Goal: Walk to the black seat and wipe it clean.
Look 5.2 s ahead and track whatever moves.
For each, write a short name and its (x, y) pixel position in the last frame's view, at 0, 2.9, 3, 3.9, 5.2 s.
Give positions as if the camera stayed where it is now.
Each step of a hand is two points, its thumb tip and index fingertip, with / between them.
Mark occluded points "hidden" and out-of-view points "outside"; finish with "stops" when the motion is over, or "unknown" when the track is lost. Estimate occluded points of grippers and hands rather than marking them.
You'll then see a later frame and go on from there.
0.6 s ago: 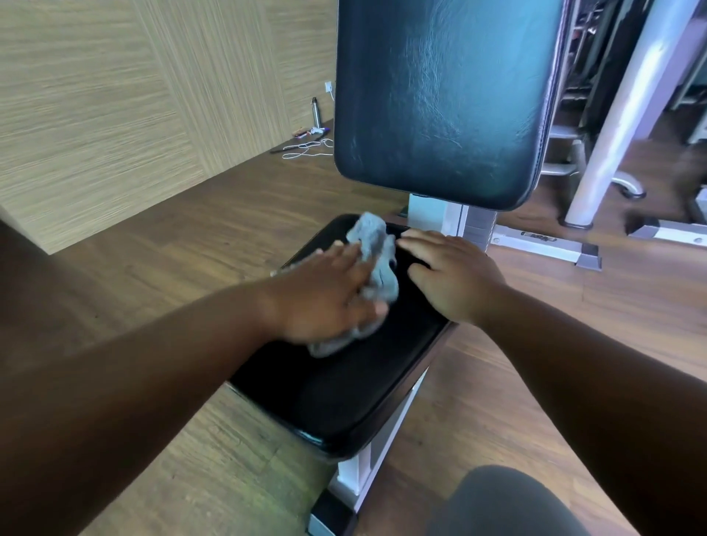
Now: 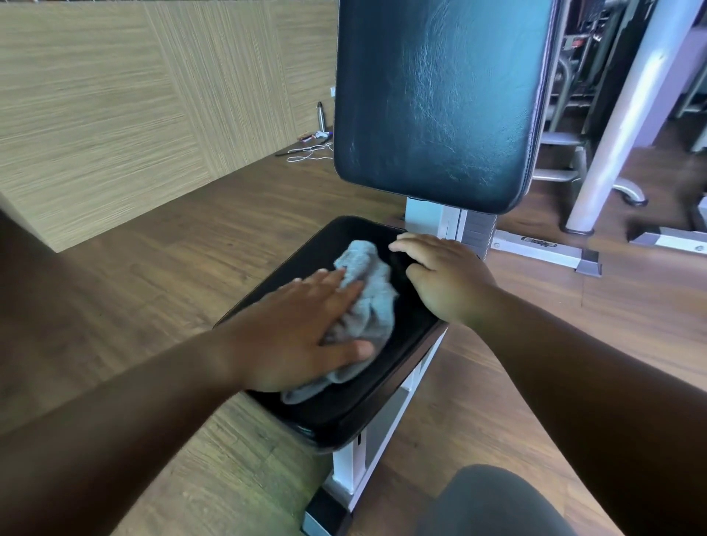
gray towel: (359, 315) hidden hidden (353, 254) (371, 349)
left hand: (370, 347)/(364, 272) (275, 308)/(270, 278) (273, 308)/(267, 274) (273, 312)/(274, 287) (270, 310)/(278, 293)

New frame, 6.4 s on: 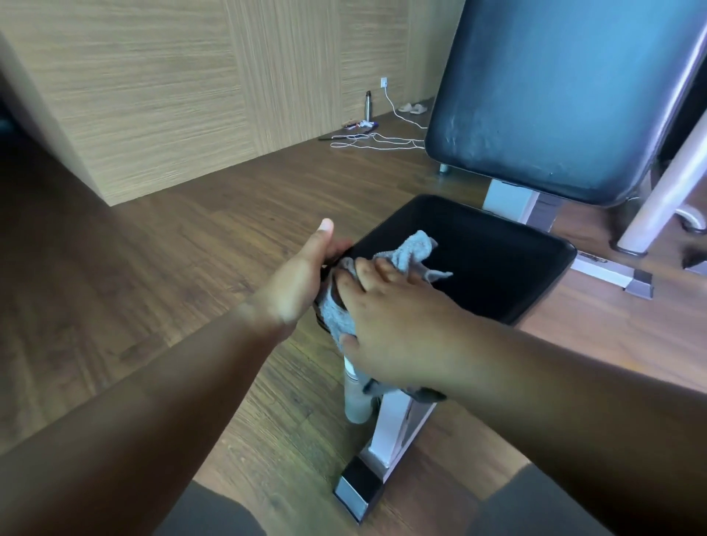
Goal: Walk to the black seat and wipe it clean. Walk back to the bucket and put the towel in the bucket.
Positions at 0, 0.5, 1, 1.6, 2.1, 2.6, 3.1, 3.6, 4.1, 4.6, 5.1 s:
gray towel: (365, 296) (378, 238) outside hidden hidden hidden hidden hidden hidden hidden hidden
left hand: (330, 225)/(367, 259) (323, 233)/(342, 250) outside/(393, 90) unknown
right hand: (339, 327)/(337, 267) (369, 240)/(370, 233) outside/(623, 84) unknown

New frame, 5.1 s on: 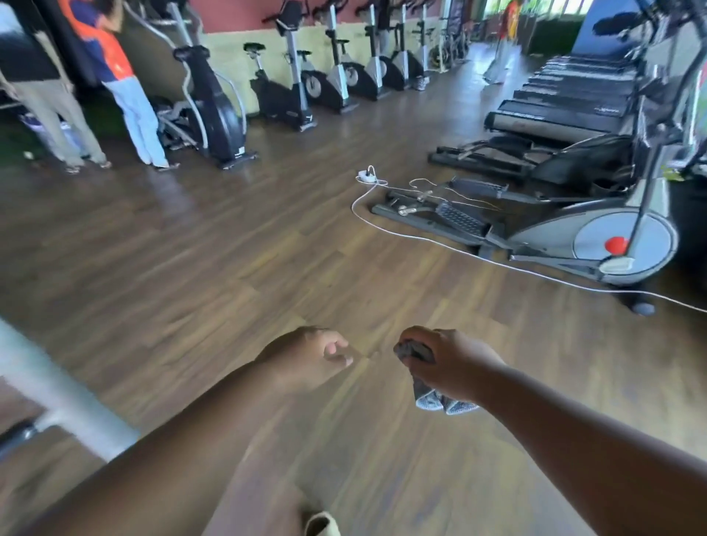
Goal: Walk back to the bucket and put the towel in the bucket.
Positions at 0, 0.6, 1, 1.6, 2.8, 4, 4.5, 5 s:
gray towel: (429, 385) (323, 230) (267, 177) (174, 146) outside outside outside outside
left hand: (351, 354)/(346, 344) (277, 218)/(275, 218) (228, 177)/(226, 181) (140, 142)/(140, 146) outside outside outside outside
right hand: (402, 353)/(396, 335) (306, 215)/(303, 209) (249, 169)/(243, 166) (159, 138)/(154, 136) outside outside outside outside

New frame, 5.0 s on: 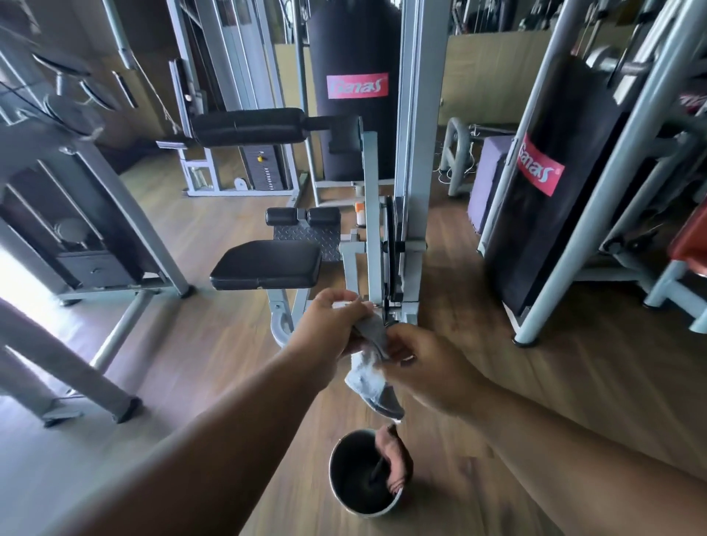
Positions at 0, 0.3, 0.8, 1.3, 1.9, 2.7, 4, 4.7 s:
gray towel: (373, 365) (393, 361) (424, 343) (410, 371) (433, 369) (398, 384) (364, 504) (366, 501)
left hand: (368, 306)/(359, 301) (383, 326)/(380, 309) (395, 296)/(390, 302) (391, 291)/(414, 286) (375, 300)/(390, 284) (351, 340)/(351, 335) (343, 530)/(343, 529) (352, 515)/(352, 505)
right hand: (373, 360)/(374, 353) (415, 330)/(409, 324) (454, 319)/(449, 317) (455, 323)/(458, 328) (468, 300)/(479, 306) (424, 348)/(439, 341) (388, 533)/(388, 528) (379, 518)/(379, 513)

